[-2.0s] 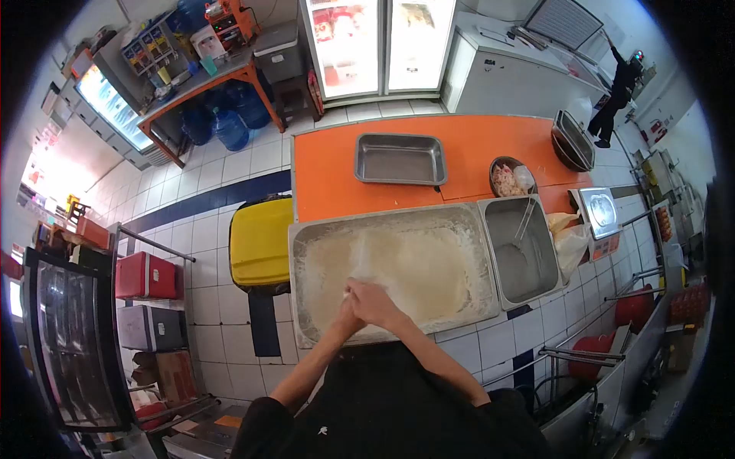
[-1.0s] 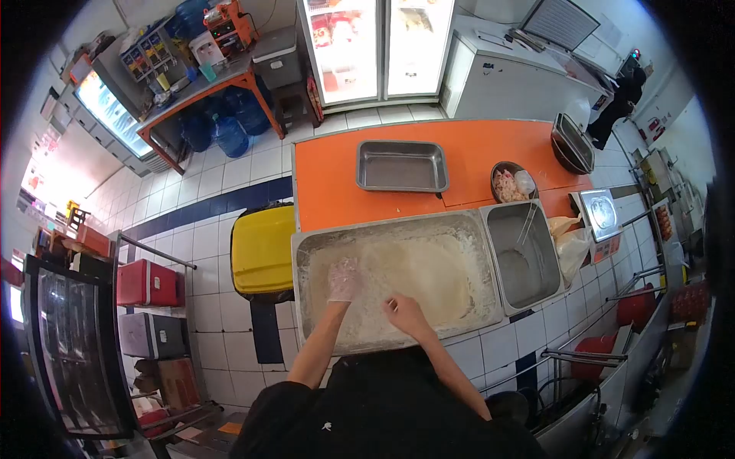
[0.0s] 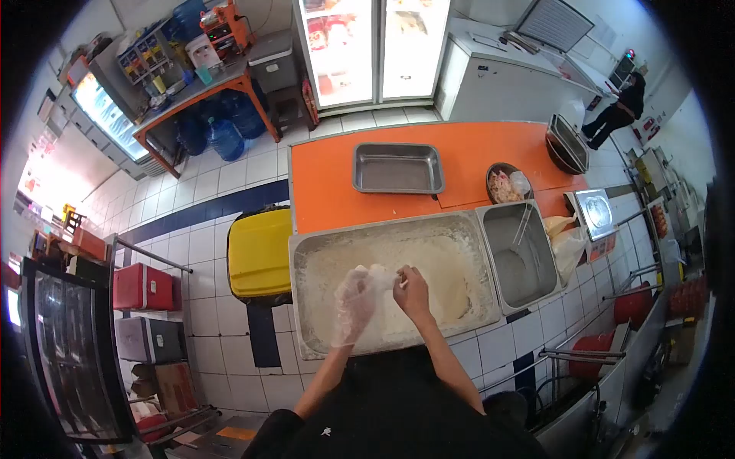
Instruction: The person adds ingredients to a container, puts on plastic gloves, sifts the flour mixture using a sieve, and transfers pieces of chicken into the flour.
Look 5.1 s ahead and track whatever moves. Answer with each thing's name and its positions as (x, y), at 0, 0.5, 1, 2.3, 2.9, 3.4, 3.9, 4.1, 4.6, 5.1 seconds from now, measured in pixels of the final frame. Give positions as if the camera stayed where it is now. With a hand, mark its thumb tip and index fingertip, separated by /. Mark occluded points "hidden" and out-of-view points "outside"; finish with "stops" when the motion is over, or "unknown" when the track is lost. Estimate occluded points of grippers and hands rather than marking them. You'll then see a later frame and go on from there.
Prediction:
small crumpled clear plastic bag: (520, 182) (520, 182) (520, 182) (520, 182) (520, 182) (520, 182) (523, 183) (564, 197) hidden hidden
left hand: (373, 281)/(371, 278) (377, 291)/(370, 292) (391, 296)/(386, 293) (406, 297)/(407, 293) (429, 296)/(424, 296) (427, 276)/(427, 281) (478, 260)/(480, 269) (469, 262)/(471, 272) (481, 260)/(480, 267) (473, 271)/(471, 279)
right hand: (398, 279)/(401, 272) (384, 290)/(390, 289) (392, 288)/(388, 289) (432, 253)/(402, 249) (422, 252)/(418, 253) (573, 178)/(574, 181) (536, 191)/(531, 185) (578, 201)/(576, 197) (592, 197)/(596, 204) (537, 199)/(539, 197)

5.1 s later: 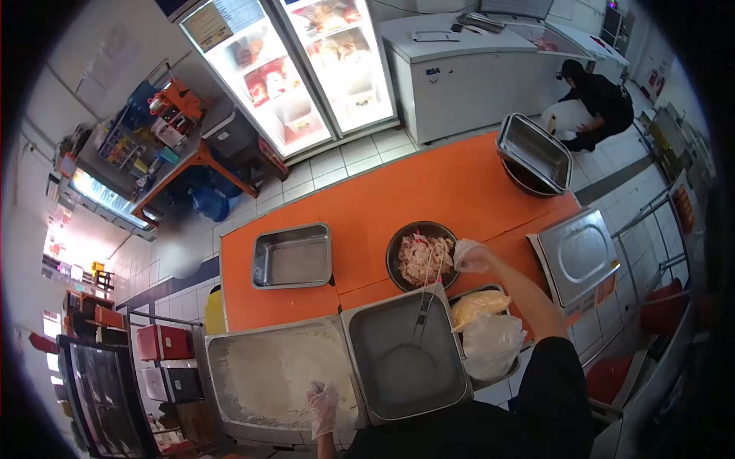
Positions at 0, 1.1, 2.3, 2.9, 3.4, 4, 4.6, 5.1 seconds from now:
round metal bowl: (423, 256) (304, 367) (290, 375) (262, 369) (260, 367) (295, 365) (383, 232) (381, 264)
pink plastic spoon: hidden (332, 388) (263, 371) (257, 378) (263, 373) (296, 359) (375, 226) (369, 266)
raw chicken pieces: (424, 257) (328, 351) (319, 362) (297, 385) (308, 385) stops
left hand: (330, 383)/(327, 391) (264, 351)/(266, 350) (230, 391)/(226, 391) (229, 398)/(224, 398) (229, 394)/(226, 398) (237, 388)/(237, 386) (283, 423)/(283, 419) (288, 417)/(291, 415)
right hand: (459, 272)/(464, 268) (354, 389)/(346, 377) (315, 392)/(319, 387) (290, 390)/(271, 385) (290, 385)/(273, 374) (326, 360)/(329, 352) (416, 223)/(417, 217) (436, 225)/(439, 224)

